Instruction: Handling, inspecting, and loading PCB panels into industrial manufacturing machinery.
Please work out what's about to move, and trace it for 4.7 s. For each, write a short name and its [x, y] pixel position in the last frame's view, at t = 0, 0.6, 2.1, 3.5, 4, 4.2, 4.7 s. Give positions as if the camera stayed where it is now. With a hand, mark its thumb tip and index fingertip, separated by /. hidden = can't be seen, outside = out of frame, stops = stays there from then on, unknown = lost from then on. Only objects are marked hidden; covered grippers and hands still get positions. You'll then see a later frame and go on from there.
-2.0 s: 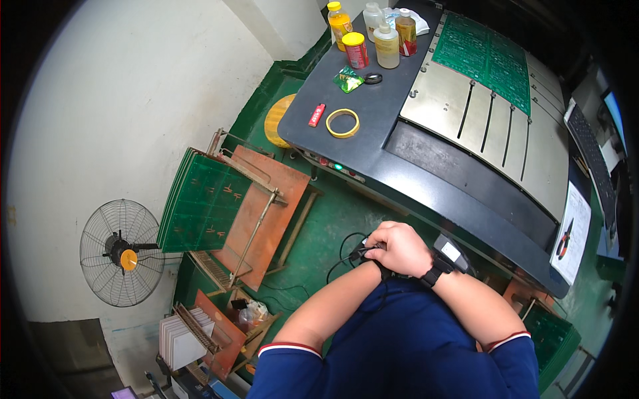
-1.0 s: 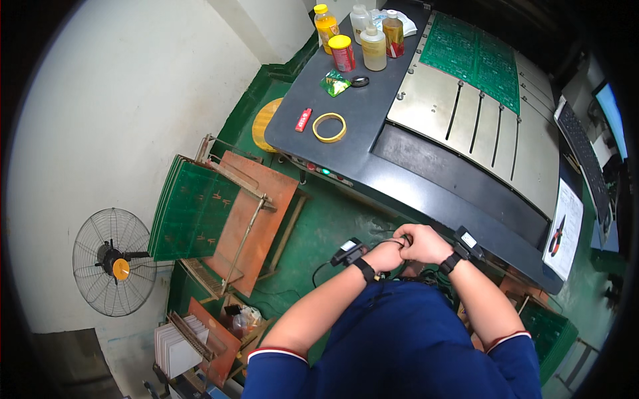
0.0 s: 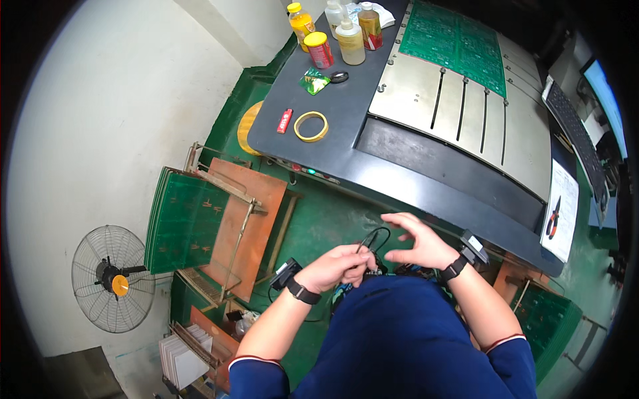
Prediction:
left hand: [366, 259]/[370, 264] [311, 202]/[311, 192] [403, 235]/[402, 224] [341, 210]/[341, 207] [348, 180]/[324, 154] [349, 191]/[321, 162] [353, 193]/[328, 169]
right hand: [392, 247]/[388, 217] [382, 225]/[377, 236] [375, 286]/[374, 246] [483, 253]/[483, 243] [547, 167]/[543, 154] [542, 98]/[535, 92] [504, 101]/[504, 104]

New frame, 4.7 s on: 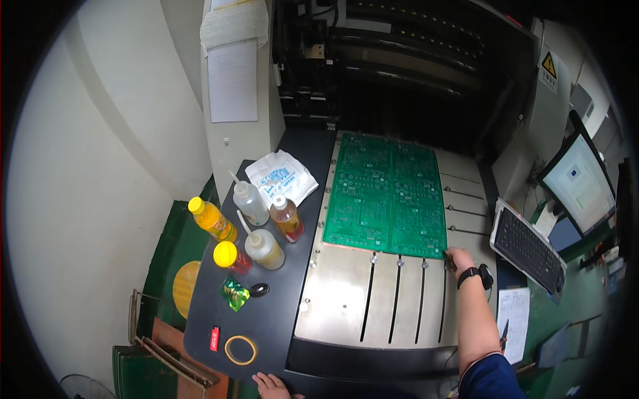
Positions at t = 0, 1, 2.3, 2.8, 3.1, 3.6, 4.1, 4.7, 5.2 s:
green PCB panel: [387, 195] [429, 216] [388, 195] stops
left hand: [297, 393]/[269, 378] [324, 321]/[317, 308] [299, 392]/[274, 374] [302, 394]/[273, 372] [303, 388]/[272, 369] [303, 385]/[275, 366] [277, 382]/[283, 373] unknown
right hand: [446, 251]/[446, 254] [516, 390]/[538, 356] [434, 269]/[441, 256] [426, 269]/[429, 254] [427, 268]/[429, 250] [421, 314]/[430, 289] [423, 338]/[431, 316] [435, 336]/[436, 317] [442, 362]/[445, 348]

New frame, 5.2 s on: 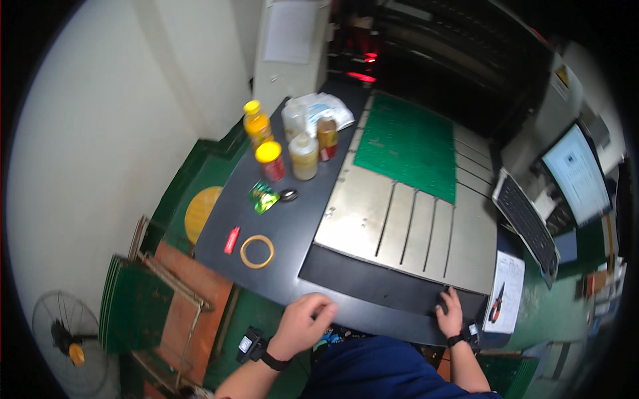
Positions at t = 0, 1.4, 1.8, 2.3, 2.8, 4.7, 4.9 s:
left hand: [337, 317]/[331, 314] [318, 322]/[326, 289] [324, 323]/[323, 299] outside outside unknown
right hand: [439, 309]/[443, 295] [446, 325]/[451, 319] [442, 321]/[446, 313] [444, 332]/[453, 318] [404, 347]/[405, 335] unknown

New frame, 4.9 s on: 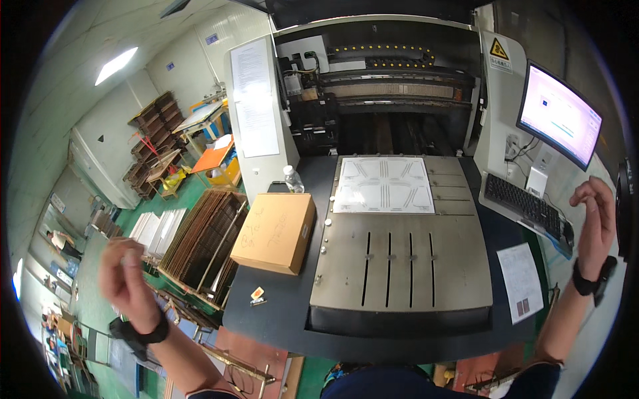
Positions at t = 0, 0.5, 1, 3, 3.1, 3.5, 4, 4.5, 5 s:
white PCB panel: [384, 185] [385, 187] [386, 191] [401, 206] [410, 197] [397, 189] [386, 189] [375, 183] [375, 186]
left hand: [133, 258]/[133, 251] [281, 350]/[268, 335] [301, 363]/[273, 342] [261, 342]/[250, 343] [270, 335]/[257, 335] [268, 339]/[255, 339] [268, 340]/[256, 341] [270, 339]/[256, 339] [276, 327]/[269, 329]
right hand: [581, 202]/[579, 183] [437, 213]/[439, 210] [439, 208]/[442, 212] [456, 222]/[456, 221] [463, 210]/[462, 211] [450, 204]/[447, 198] [442, 207]/[439, 199] [394, 227]/[397, 214] [385, 259]/[383, 246]

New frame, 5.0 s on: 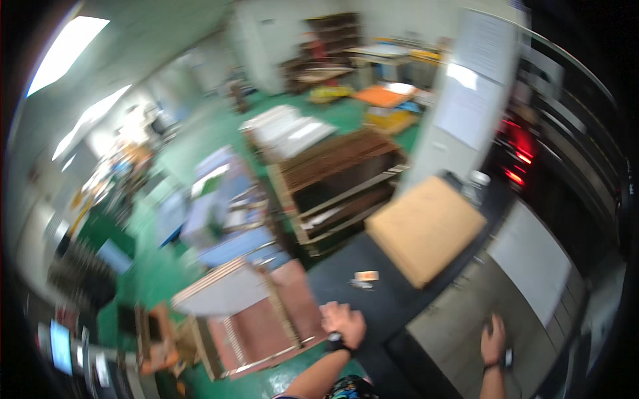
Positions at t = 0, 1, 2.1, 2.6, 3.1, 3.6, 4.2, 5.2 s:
left hand: [355, 314]/[346, 309] outside outside outside outside outside outside outside
right hand: [486, 329]/[494, 316] outside/[429, 392] [337, 381]/[339, 380] [252, 398]/[257, 396] [227, 379]/[230, 380] [199, 381]/[203, 381] [200, 356]/[204, 358] [167, 391]/[173, 389]

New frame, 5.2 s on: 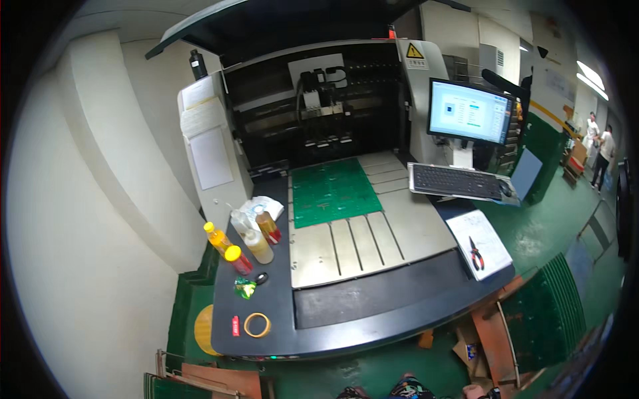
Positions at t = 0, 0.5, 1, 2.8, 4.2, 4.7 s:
right hand: [465, 388]/[464, 392] [445, 341]/[443, 345] [444, 336]/[444, 338] outside outside/[410, 398] outside

